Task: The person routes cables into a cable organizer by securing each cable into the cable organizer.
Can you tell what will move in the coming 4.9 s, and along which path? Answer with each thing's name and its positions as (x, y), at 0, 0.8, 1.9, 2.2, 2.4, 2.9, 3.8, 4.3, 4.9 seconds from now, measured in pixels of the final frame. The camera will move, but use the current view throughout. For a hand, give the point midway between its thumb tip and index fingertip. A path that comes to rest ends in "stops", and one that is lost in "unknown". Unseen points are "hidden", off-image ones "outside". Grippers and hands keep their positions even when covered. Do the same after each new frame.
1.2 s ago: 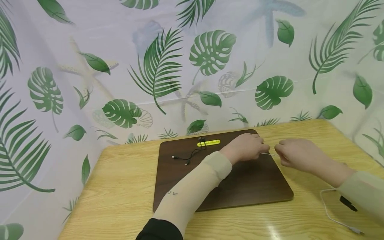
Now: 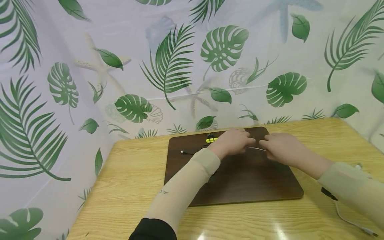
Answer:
short white cable: (256, 149) (242, 146) (229, 138) (228, 137) (229, 139) (224, 143) (221, 145) stops
left hand: (249, 144) (236, 142) (225, 132) (225, 133) (226, 134) (223, 133) (222, 135) stops
right hand: (267, 147) (253, 144) (240, 138) (238, 138) (238, 140) (235, 145) (231, 147) (231, 148) (228, 151)

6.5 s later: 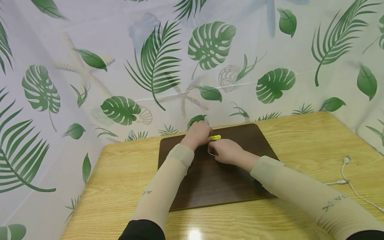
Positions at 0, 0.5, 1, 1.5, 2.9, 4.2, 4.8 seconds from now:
left hand: (215, 136) (214, 136) (214, 135) (214, 136) (225, 142) (247, 151) (254, 155)
right hand: (218, 151) (219, 151) (219, 151) (220, 152) (236, 157) (265, 155) (281, 155)

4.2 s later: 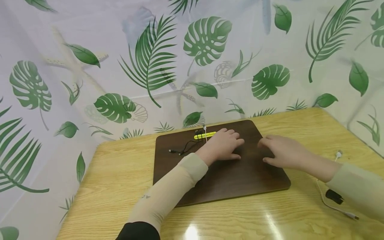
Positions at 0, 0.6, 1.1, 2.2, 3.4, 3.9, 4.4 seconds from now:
left hand: (243, 148) (250, 151) (262, 157) (284, 170) (302, 175) (309, 180) (308, 187)
right hand: (261, 151) (276, 151) (291, 156) (311, 169) (324, 190) (325, 196) (324, 196)

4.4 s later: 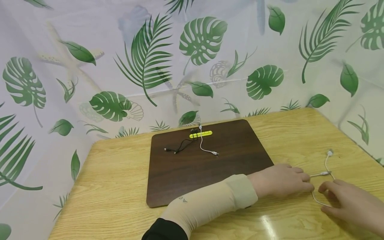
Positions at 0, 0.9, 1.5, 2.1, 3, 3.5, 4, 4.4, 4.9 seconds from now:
short white cable: (313, 195) (313, 196) (312, 197) (307, 197) (305, 195) (305, 191) (303, 190) (300, 187) (293, 183)
left hand: (300, 185) (297, 183) (298, 182) (292, 185) (289, 179) (289, 175) (287, 174) (284, 172) (279, 167)
right hand: (315, 193) (318, 198) (318, 198) (319, 199) (315, 198) (314, 195) (313, 192) (308, 190) (301, 188)

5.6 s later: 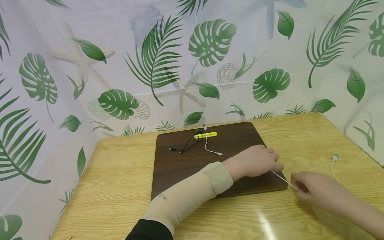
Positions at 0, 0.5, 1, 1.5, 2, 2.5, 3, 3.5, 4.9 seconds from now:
short white cable: (284, 179) (277, 174) (269, 168) (262, 164) (257, 160) (249, 154) (240, 149) (234, 144) (221, 140)
left hand: (274, 165) (268, 162) (258, 157) (252, 152) (247, 150) (241, 146) (233, 141) (227, 135) (218, 131)
right hand: (296, 185) (290, 178) (282, 171) (275, 166) (269, 160) (263, 155) (256, 151) (249, 145) (232, 142)

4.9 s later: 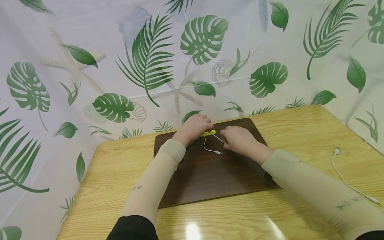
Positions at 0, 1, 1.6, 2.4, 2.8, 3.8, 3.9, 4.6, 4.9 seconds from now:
short white cable: (219, 139) (214, 141) (214, 141) (214, 142) (212, 144) stops
right hand: (230, 140) (227, 143) (227, 142) (226, 145) (222, 147) stops

